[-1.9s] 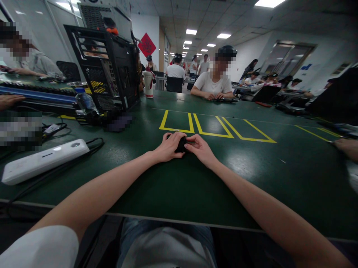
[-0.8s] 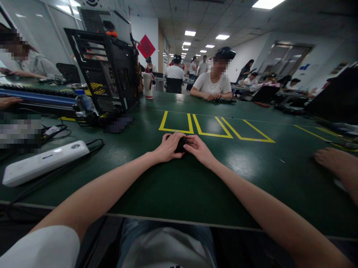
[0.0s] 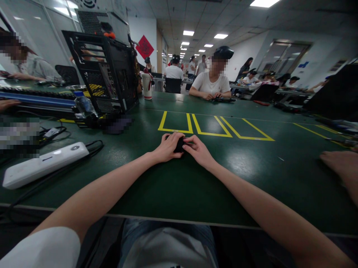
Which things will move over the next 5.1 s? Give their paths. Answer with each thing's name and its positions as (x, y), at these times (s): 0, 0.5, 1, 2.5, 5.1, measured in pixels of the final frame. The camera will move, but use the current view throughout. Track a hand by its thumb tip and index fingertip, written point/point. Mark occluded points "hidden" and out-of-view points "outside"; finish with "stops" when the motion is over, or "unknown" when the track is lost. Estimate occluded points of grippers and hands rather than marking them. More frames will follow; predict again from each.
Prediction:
black computer mouse: (179, 144) (179, 145) (179, 145) (193, 132) hidden
left hand: (181, 153)/(186, 138) (182, 153)/(186, 138) (182, 153)/(186, 138) (198, 136)/(193, 123) unknown
right hand: (184, 147)/(184, 142) (184, 148)/(185, 141) (184, 150)/(185, 142) (201, 141)/(203, 136) (257, 184)/(256, 178)

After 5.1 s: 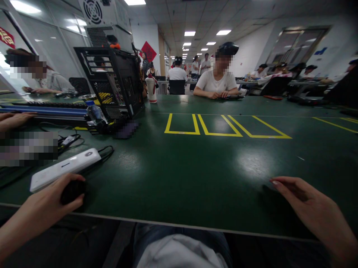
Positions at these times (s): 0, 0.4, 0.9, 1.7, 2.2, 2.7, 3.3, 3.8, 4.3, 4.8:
black computer mouse: hidden (165, 150) (187, 138) (184, 143) stops
right hand: (273, 188)/(272, 182) (196, 153)/(194, 152) (188, 139)/(188, 135) (188, 142)/(187, 138) stops

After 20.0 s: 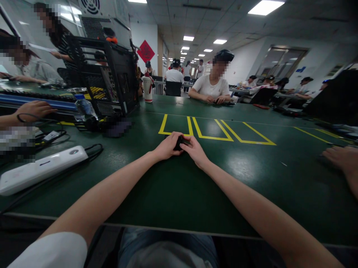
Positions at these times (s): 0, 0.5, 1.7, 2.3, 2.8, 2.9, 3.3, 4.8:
black computer mouse: (179, 144) (179, 144) (179, 143) (178, 143) (179, 143) (179, 143) (178, 143) (185, 136)
left hand: (181, 152)/(184, 136) (182, 152)/(184, 136) (183, 151)/(184, 136) (182, 151)/(184, 136) (182, 151)/(184, 136) (182, 151)/(184, 136) (182, 151)/(184, 136) (191, 142)/(186, 127)
right hand: (181, 143)/(182, 138) (181, 142)/(180, 138) (182, 139)/(182, 137) (182, 141)/(183, 138) (182, 142)/(183, 138) (182, 142)/(183, 137) (182, 143)/(183, 139) (199, 143)/(199, 138)

